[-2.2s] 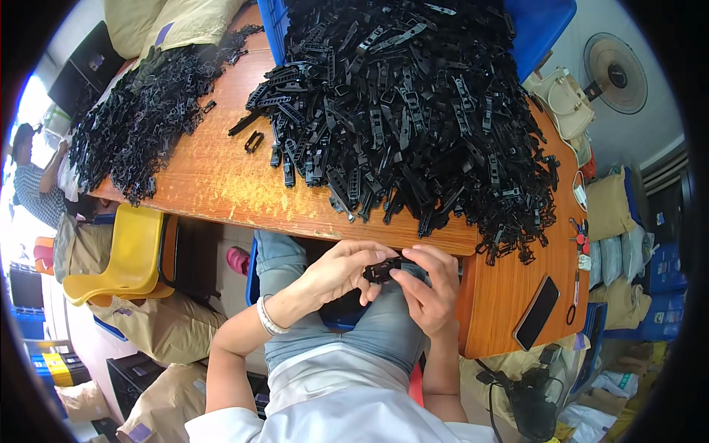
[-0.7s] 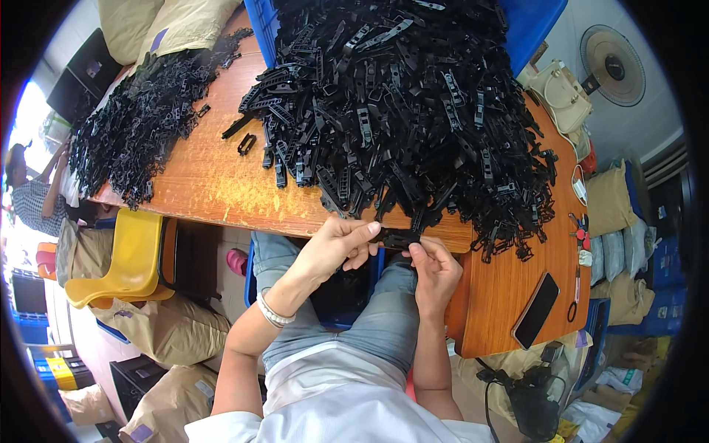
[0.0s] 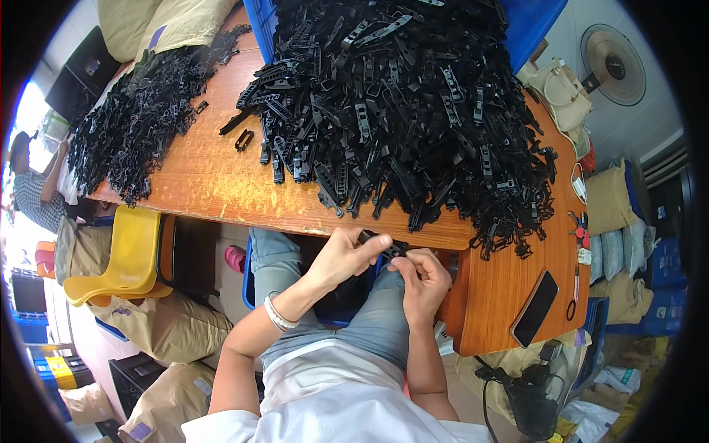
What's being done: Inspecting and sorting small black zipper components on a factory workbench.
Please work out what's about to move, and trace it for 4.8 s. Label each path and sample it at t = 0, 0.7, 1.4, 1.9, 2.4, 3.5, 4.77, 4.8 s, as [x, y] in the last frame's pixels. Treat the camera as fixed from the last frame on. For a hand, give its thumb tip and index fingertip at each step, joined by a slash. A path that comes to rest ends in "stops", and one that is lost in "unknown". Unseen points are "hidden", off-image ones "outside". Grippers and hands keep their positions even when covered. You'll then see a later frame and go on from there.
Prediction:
black plastic clip assembly: [391, 250] [418, 246] [390, 267] [383, 272] [354, 278] hidden hidden hidden
black plastic clip frame: [244, 140] [244, 140] [244, 140] [244, 140] [244, 140] [380, 264] [413, 251] [415, 248]
long black plastic strip: hidden hidden [392, 241] [376, 259] hidden hidden hidden hidden
left hand: [383, 235]/[377, 256] [397, 189]/[410, 175] [376, 251]/[384, 239] [370, 281]/[371, 252] [321, 226]/[323, 217] [370, 277]/[375, 251] [419, 156]/[417, 149] [415, 160]/[413, 155]
right hand: [398, 257]/[401, 255] [429, 255]/[425, 243] [400, 271]/[399, 257] [383, 277]/[394, 240] [371, 283]/[365, 263] [422, 270]/[425, 267] [419, 256]/[421, 255] [419, 256]/[422, 253]

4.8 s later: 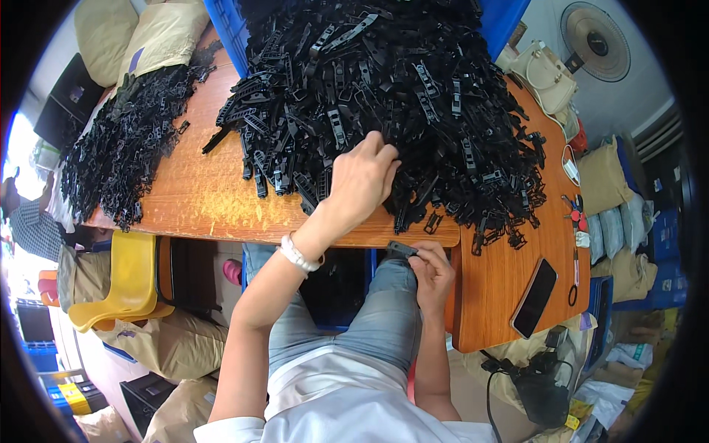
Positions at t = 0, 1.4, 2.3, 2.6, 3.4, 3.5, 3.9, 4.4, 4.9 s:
black plastic clip frame: [402, 249] [411, 252] [394, 264] [388, 271] [364, 275] [366, 275] [351, 279] hidden hidden
left hand: [395, 161]/[392, 156] [412, 219]/[400, 220] [366, 267]/[381, 244] [374, 280]/[389, 247] [365, 286]/[364, 256] [365, 288]/[366, 259] [332, 260]/[331, 237] [244, 124]/[244, 118] [235, 171]/[233, 163]
right hand: [409, 256]/[412, 253] [421, 257]/[419, 247] [409, 269]/[406, 259] [404, 273]/[405, 261] [375, 272]/[375, 252] [377, 272]/[377, 252] [372, 275]/[363, 262] [372, 287]/[361, 279] [367, 295]/[361, 286]

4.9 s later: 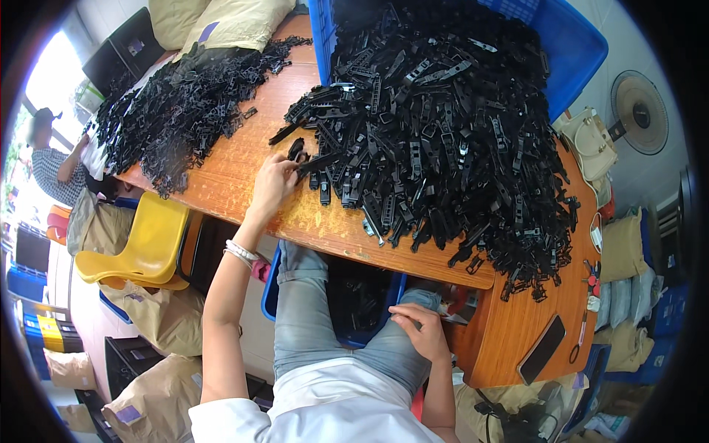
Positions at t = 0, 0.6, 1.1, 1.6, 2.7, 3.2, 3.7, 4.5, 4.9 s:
black plastic clip frame: hidden [303, 197] [394, 274] [419, 292] [469, 300] [469, 290] [455, 288] [465, 299] [452, 305]
long black plastic strip: [318, 163] [298, 150] stops
left hand: [294, 171]/[294, 161] [297, 202]/[307, 182] [389, 261]/[410, 265] [414, 303]/[424, 282] [435, 139]/[441, 134] [438, 193]/[437, 188] [448, 272]/[433, 294] [461, 254]/[453, 246] [446, 291]/[450, 282]
right hand: [398, 317]/[394, 308] [485, 282]/[486, 278] [457, 284]/[462, 278] [424, 305]/[426, 296] [473, 308]/[472, 303] [473, 299]/[473, 292] [455, 296]/[457, 299] [474, 309]/[472, 301] [459, 311]/[466, 302]

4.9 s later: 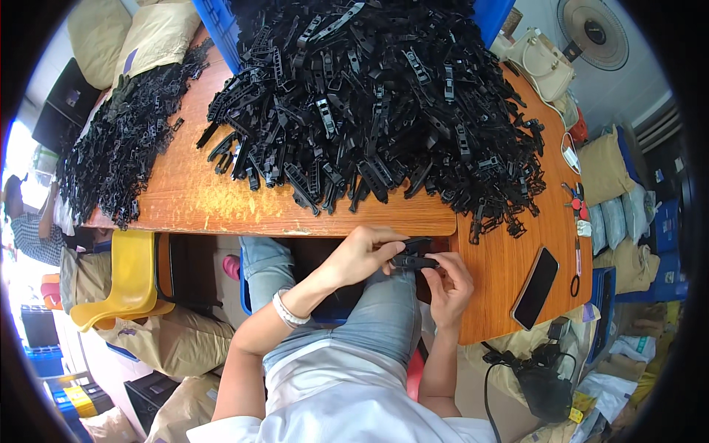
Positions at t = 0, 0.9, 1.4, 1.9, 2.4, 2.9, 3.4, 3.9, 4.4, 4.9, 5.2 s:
black plastic clip frame: [414, 262] [363, 278] hidden hidden hidden hidden hidden hidden hidden hidden hidden
black plastic clip frame: [225, 163] [225, 163] [216, 163] [345, 250] [363, 273] [360, 275] [357, 276] [408, 253] [397, 231] [382, 240] [381, 243]
left hand: [402, 249]/[407, 238] [355, 281]/[354, 259] [219, 165]/[215, 164] [338, 237]/[341, 223] [356, 257]/[376, 257] [359, 254]/[374, 262] [360, 254]/[372, 265] [375, 159]/[365, 164] [350, 188]/[348, 188] [357, 217]/[358, 253] [356, 217]/[359, 252]
right hand: [424, 267]/[429, 255] [380, 282]/[375, 266] [422, 258]/[418, 250] [457, 252]/[467, 243] [377, 280]/[378, 271] [377, 278]/[377, 272] [372, 283]/[371, 271] [418, 259]/[416, 253] [407, 241]/[406, 233] [398, 242]/[396, 241] [400, 246]/[398, 248]

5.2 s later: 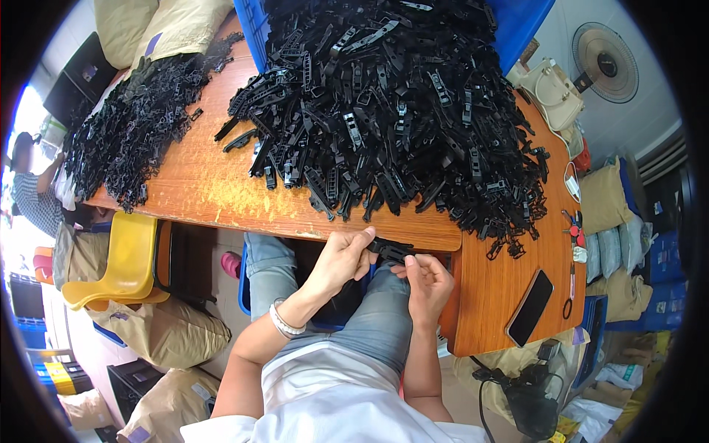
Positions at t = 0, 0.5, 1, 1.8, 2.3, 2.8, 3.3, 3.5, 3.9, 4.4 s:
black plastic clip frame: [393, 251] [389, 260] [393, 265] [381, 266] [364, 279] [371, 286] [370, 283] [372, 287] [368, 289] hidden
long black plastic strip: hidden hidden hidden [308, 197] [350, 257] [373, 268] [374, 265] [371, 272] [366, 282] hidden
left hand: [370, 225]/[370, 259] [371, 227]/[371, 269] [379, 245]/[382, 269] [328, 217]/[316, 219] [330, 259]/[343, 247] [356, 266]/[366, 266] [371, 294]/[369, 263] [371, 297]/[368, 265] [364, 307]/[363, 278] [230, 127]/[231, 126]
right hand: [409, 257]/[406, 259] [401, 266]/[402, 270] [401, 269]/[408, 273] [396, 270]/[392, 261] [378, 278]/[375, 268] [383, 285]/[381, 271] [378, 287]/[385, 271] [376, 288]/[384, 261] [377, 289]/[377, 270] [386, 289]/[376, 281]

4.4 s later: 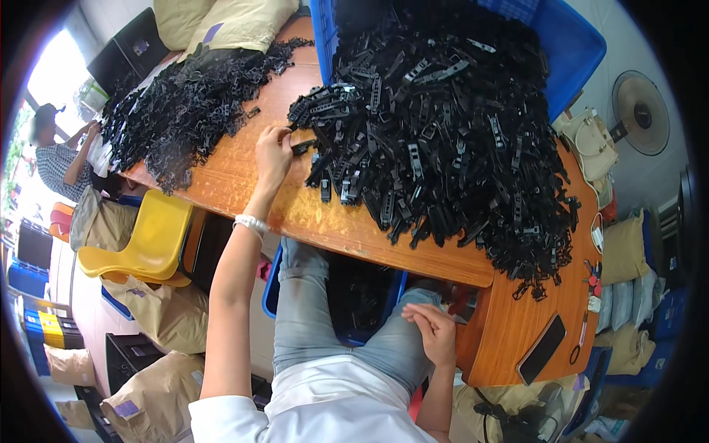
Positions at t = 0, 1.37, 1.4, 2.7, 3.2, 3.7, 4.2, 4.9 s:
long black plastic strip: [305, 146] [294, 186] stops
small black plastic clip: hidden hidden hidden [293, 151] [388, 236] [412, 257] [413, 259] [452, 259]
small black plastic buckle: hidden hidden hidden [500, 262] [473, 265] [466, 258] [475, 250] [460, 252]
left hand: [286, 132]/[288, 131] [313, 149]/[305, 149] [312, 149]/[305, 148] [296, 143]/[286, 145] [390, 244]/[382, 229] [412, 269]/[411, 244] [409, 272]/[409, 246] [446, 275]/[454, 246]
right hand: [415, 313]/[407, 305] [406, 308]/[403, 300] [406, 309]/[403, 301] [497, 266]/[504, 266] [472, 271]/[481, 264] [470, 268]/[479, 261] [469, 258]/[480, 251] [467, 258]/[472, 249]

